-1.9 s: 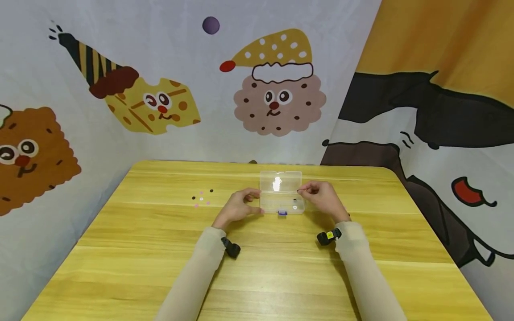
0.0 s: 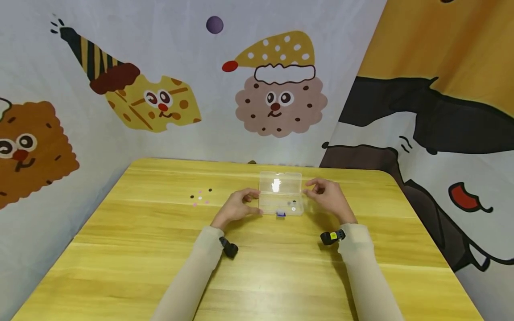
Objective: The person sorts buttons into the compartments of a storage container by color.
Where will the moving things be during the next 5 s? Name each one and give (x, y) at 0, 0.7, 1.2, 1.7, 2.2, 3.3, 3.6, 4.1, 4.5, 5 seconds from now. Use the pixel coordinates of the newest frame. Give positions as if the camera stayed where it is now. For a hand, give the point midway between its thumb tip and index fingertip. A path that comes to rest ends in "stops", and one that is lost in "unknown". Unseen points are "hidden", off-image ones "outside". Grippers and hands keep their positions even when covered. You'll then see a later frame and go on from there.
right hand: (306, 189) (315, 188) (327, 191) (336, 197) (341, 203) (348, 218) stops

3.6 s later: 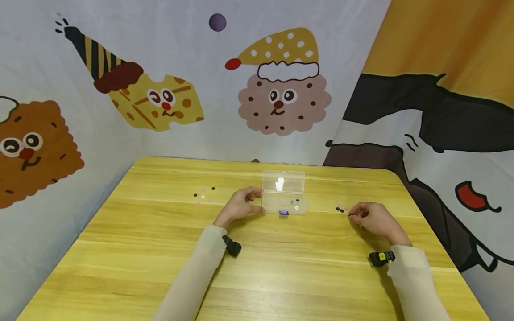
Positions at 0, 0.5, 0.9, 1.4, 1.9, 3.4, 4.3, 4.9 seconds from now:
small black button: (349, 216) (349, 215) (349, 216) (349, 215) (348, 215) (342, 210) (336, 204) (328, 199)
right hand: (352, 217) (353, 217) (353, 217) (352, 218) (351, 218) (346, 213) (339, 206) (331, 201)

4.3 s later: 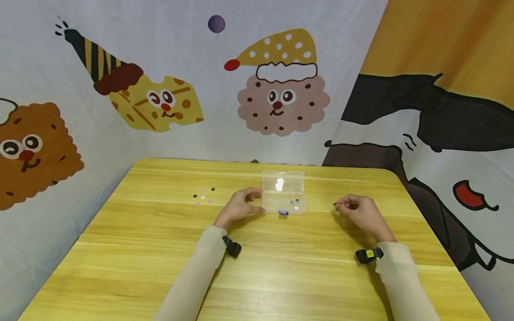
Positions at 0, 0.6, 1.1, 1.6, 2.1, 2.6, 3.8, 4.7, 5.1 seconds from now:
small black button: (335, 204) (327, 199) (321, 194) (314, 191) (308, 189) (302, 188) (287, 198) stops
right hand: (338, 206) (330, 201) (324, 197) (316, 193) (311, 192) (305, 191) (296, 194) (303, 192) (309, 192)

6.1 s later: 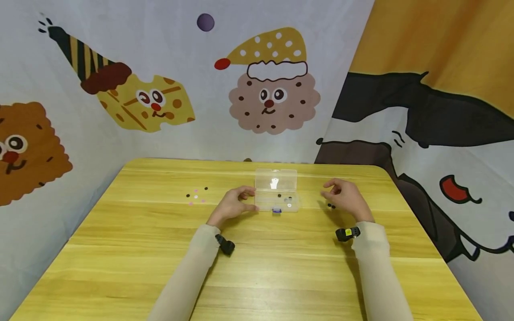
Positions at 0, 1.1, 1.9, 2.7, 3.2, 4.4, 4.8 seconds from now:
small black button: (333, 207) (333, 207) (332, 206) (331, 206) (325, 200) (307, 192) (302, 190)
right hand: (325, 191) (336, 207) (334, 209) (335, 209) (328, 203) (309, 194) (304, 192)

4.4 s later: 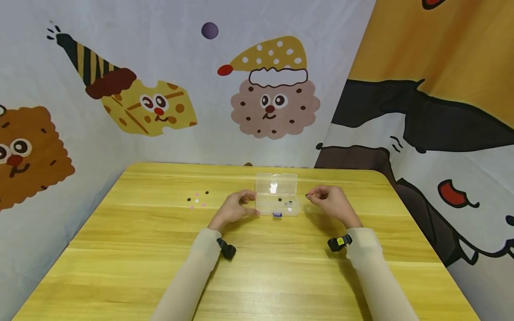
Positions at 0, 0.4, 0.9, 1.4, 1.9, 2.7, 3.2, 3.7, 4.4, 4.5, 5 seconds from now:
small black button: (307, 195) (302, 193) (295, 191) (290, 190) (284, 200) stops
right hand: (309, 197) (304, 196) (298, 194) (292, 193) (289, 192) (296, 193) (306, 195) (316, 196) (327, 202) (328, 204) (331, 211)

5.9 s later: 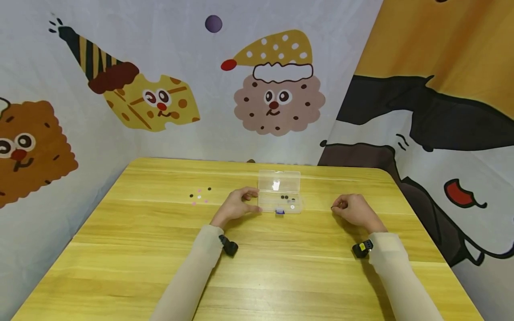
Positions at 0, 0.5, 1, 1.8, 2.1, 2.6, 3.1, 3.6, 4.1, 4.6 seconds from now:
small black button: (333, 208) (331, 207) (327, 206) (316, 198) (311, 196) (303, 192) (298, 189) (295, 188) (291, 198) (291, 198)
right hand: (335, 210) (334, 209) (331, 208) (319, 200) (314, 198) (306, 194) (301, 192) (297, 191) (297, 191) (301, 191)

